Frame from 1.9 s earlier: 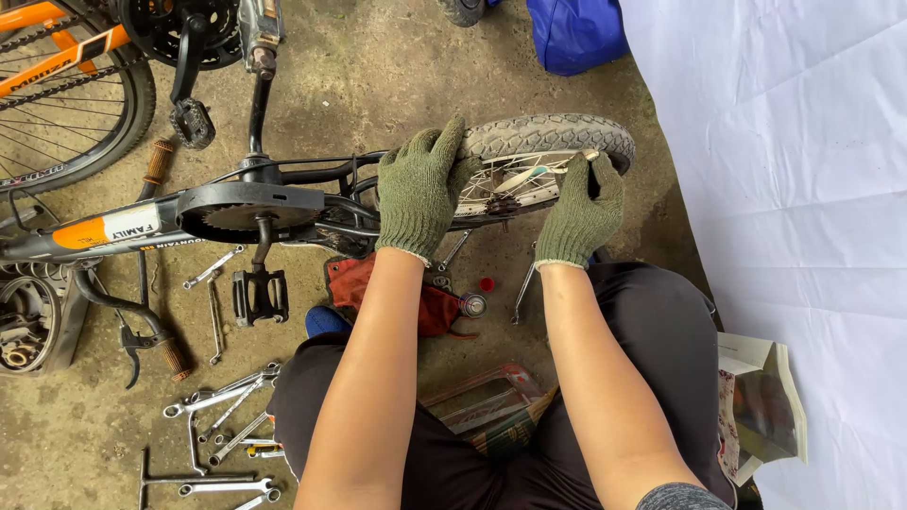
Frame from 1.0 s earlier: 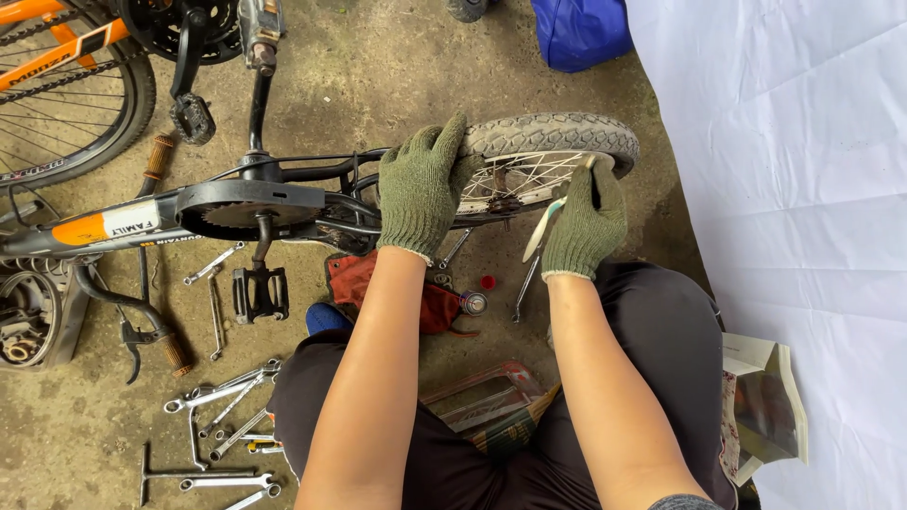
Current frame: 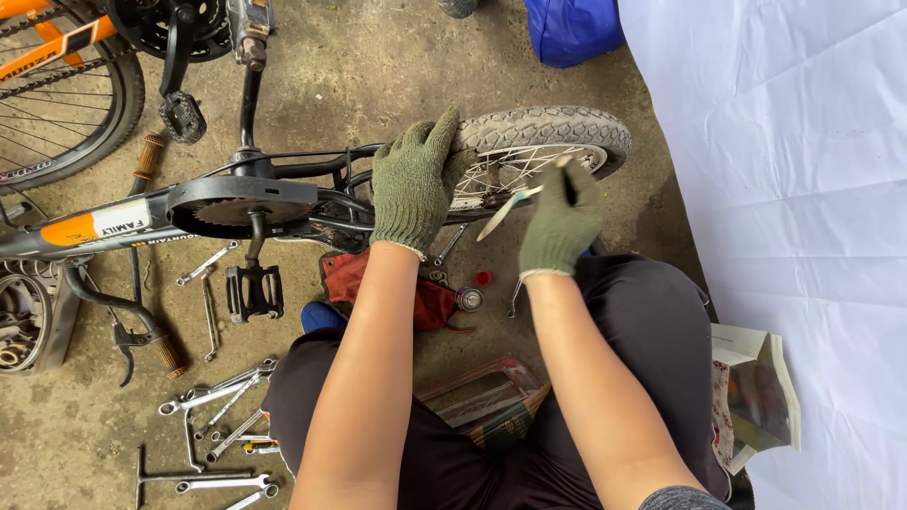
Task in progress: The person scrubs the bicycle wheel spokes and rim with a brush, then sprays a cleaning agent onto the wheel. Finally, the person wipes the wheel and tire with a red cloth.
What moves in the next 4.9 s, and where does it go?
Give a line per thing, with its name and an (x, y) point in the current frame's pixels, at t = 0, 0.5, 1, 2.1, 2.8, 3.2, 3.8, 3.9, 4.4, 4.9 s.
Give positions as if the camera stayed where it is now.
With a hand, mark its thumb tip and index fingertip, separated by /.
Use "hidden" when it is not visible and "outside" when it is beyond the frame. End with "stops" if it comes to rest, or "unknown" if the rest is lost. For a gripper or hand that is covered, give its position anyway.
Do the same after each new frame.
white and green toothbrush: (522, 195) (509, 172) (510, 198) (513, 186) (484, 210) (540, 170) (493, 199) (524, 191) (516, 167) (486, 208)
right hand: (540, 163)/(557, 158) (543, 147)/(560, 145) (531, 162)/(551, 158) (541, 148)/(560, 147) (495, 163)/(509, 159) (591, 150)/(602, 149) (510, 154)/(525, 154) (552, 155)/(571, 154) (545, 136)/(562, 137) (506, 165)/(516, 158)

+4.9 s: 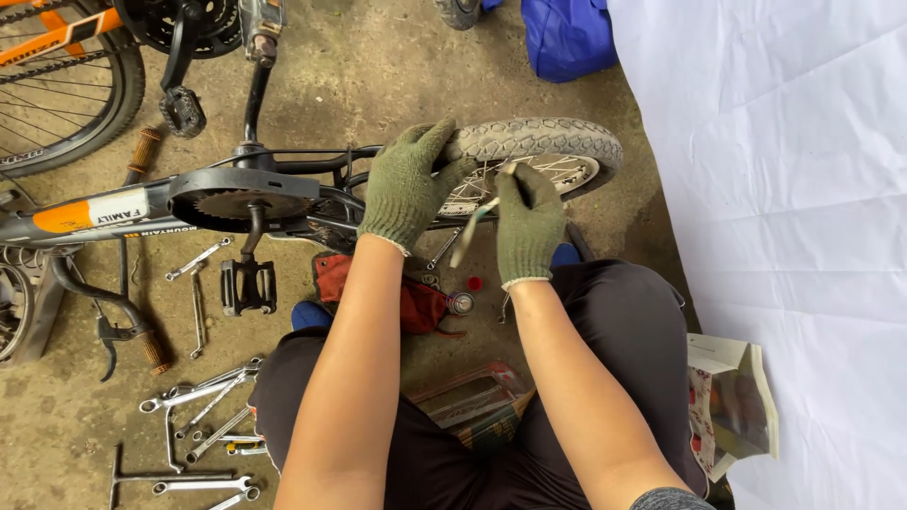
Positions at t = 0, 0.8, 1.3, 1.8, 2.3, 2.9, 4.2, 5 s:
white and green toothbrush: (479, 214) (527, 210) (502, 198) (533, 198) (526, 177) (540, 186) (553, 187) (498, 173)
left hand: (469, 166)/(454, 124) (432, 149)/(443, 120) (429, 155)/(438, 128) (429, 157)/(438, 133) (430, 156)/(436, 130) (422, 155)/(430, 123) (423, 164)/(436, 137) (426, 167)/(437, 140)
right hand: (499, 173)/(509, 166) (550, 176)/(566, 162) (531, 175)/(523, 158) (557, 176)/(568, 165) (554, 156)/(570, 154) (564, 168)/(583, 166) (583, 172)/(596, 168) (518, 158)/(536, 153)

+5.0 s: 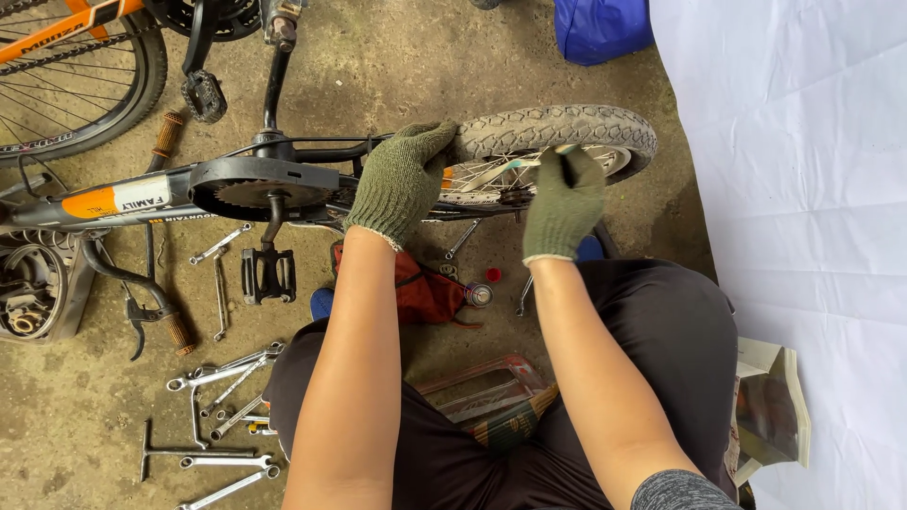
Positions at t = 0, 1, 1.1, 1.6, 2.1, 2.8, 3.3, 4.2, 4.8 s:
white and green toothbrush: (517, 164) (518, 179) (519, 161) (539, 182) (545, 171) (571, 168) (488, 158) (568, 171) (569, 173)
left hand: (443, 157)/(455, 129) (451, 162)/(460, 125) (456, 167)/(463, 127) (470, 151)/(465, 107) (474, 147)/(462, 107) (474, 149)/(465, 107) (479, 151)/(473, 114) stops
right hand: (539, 149)/(558, 144) (529, 152)/(545, 145) (510, 154)/(519, 147) (555, 166)/(576, 156) (561, 147)/(580, 138) (565, 158)/(582, 152) (500, 153)/(504, 139) (588, 156)/(605, 150) (584, 162)/(606, 157)

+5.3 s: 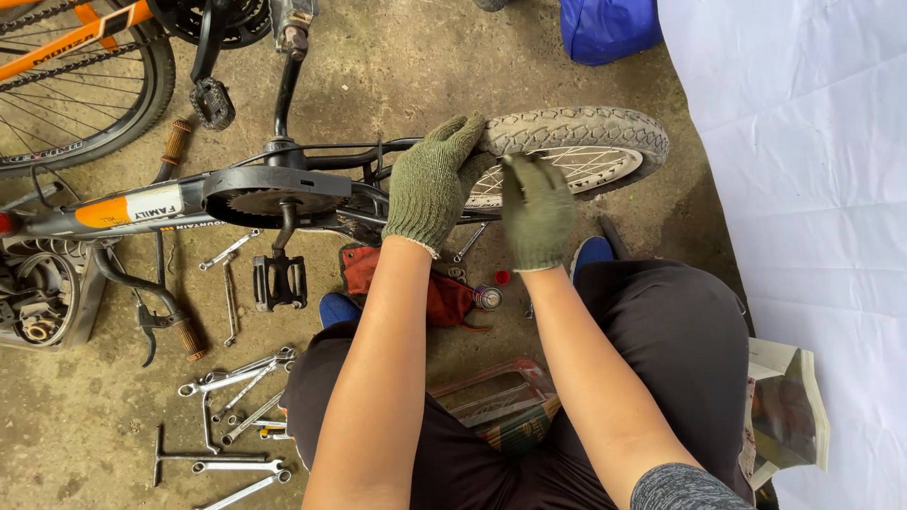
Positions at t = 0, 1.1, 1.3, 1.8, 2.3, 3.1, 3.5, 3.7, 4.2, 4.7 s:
white and green toothbrush: hidden (510, 162) (534, 172) (550, 158) (509, 158) (528, 201) (560, 233) (540, 244) (562, 225) (591, 205)
small bicycle wheel with white rim: (541, 163) (548, 165) (542, 168) (548, 167) (551, 160) (555, 176) (569, 193) (569, 193) (569, 193) (585, 178)
left hand: (496, 159)/(487, 118) (497, 157)/(492, 117) (493, 160)/(490, 117) (449, 178)/(447, 127) (452, 172)/(445, 121) (470, 182)/(456, 123) (558, 288)/(552, 268) (547, 294)/(534, 283) (554, 270)/(539, 261) (486, 187)/(462, 141)
right hand: (506, 165)/(506, 157) (510, 167)/(522, 145) (527, 176)/(538, 161) (551, 166)/(564, 156) (493, 163)/(522, 152) (521, 192)/(533, 177) (586, 212)/(584, 193) (553, 221)/(554, 199) (534, 236)/(530, 222) (578, 214)/(565, 204)

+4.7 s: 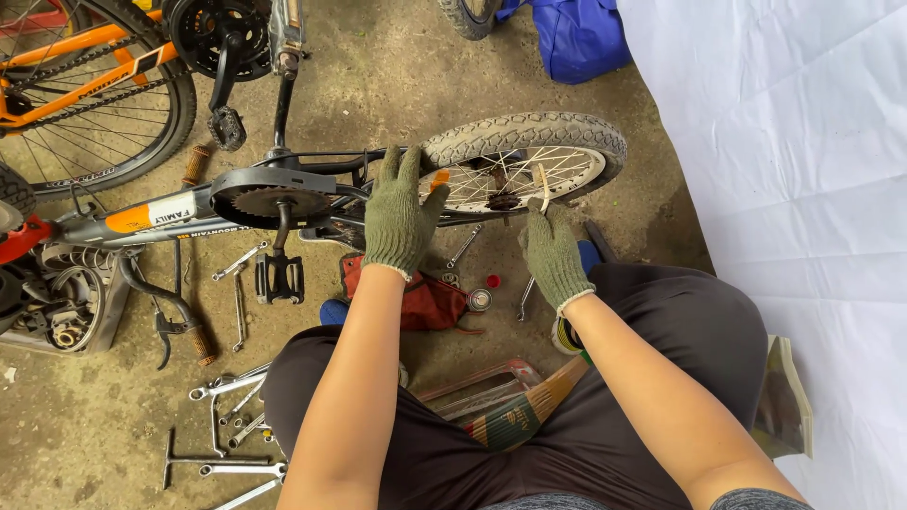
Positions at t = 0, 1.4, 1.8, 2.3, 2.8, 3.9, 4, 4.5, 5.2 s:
white and green toothbrush: (544, 205) (508, 192) (500, 194) (563, 191) (503, 186) (498, 217) (521, 221) (514, 205) (521, 204)
small bicycle wheel with white rim: (512, 169) (487, 166) (481, 164) (493, 163) (497, 162) (497, 163) (495, 162) (492, 160) (488, 161)
left hand: (443, 188)/(419, 147) (471, 155)/(461, 117) (471, 154)/(458, 118) (442, 168)/(431, 128) (438, 170)/(432, 134) (440, 161)/(432, 139) stops
right hand: (532, 214)/(522, 206) (495, 204)/(508, 180) (498, 198)/(492, 184) (563, 186)/(549, 187) (479, 180)/(497, 173) (522, 178)/(509, 186) (548, 185)/(539, 199) (549, 176)/(533, 168) (557, 170)/(547, 172)

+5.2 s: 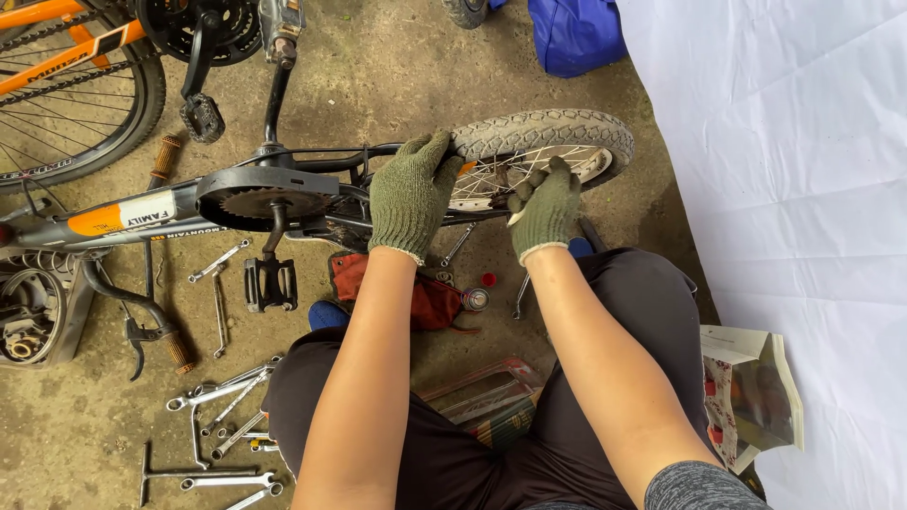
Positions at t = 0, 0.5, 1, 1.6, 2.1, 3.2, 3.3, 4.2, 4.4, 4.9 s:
white and green toothbrush: (531, 201) (526, 233) (523, 186) (536, 191) (543, 215) (550, 186) (527, 184) (511, 185) (524, 185) (547, 198)
right hand: (570, 166)/(558, 168) (553, 188)/(545, 202) (528, 172)/(511, 187) (542, 172)/(529, 167) (550, 191)/(569, 176) (549, 175)/(570, 158) (515, 181)/(535, 162) (502, 185)/(495, 178) (512, 192)/(514, 180) (554, 175)/(569, 152)

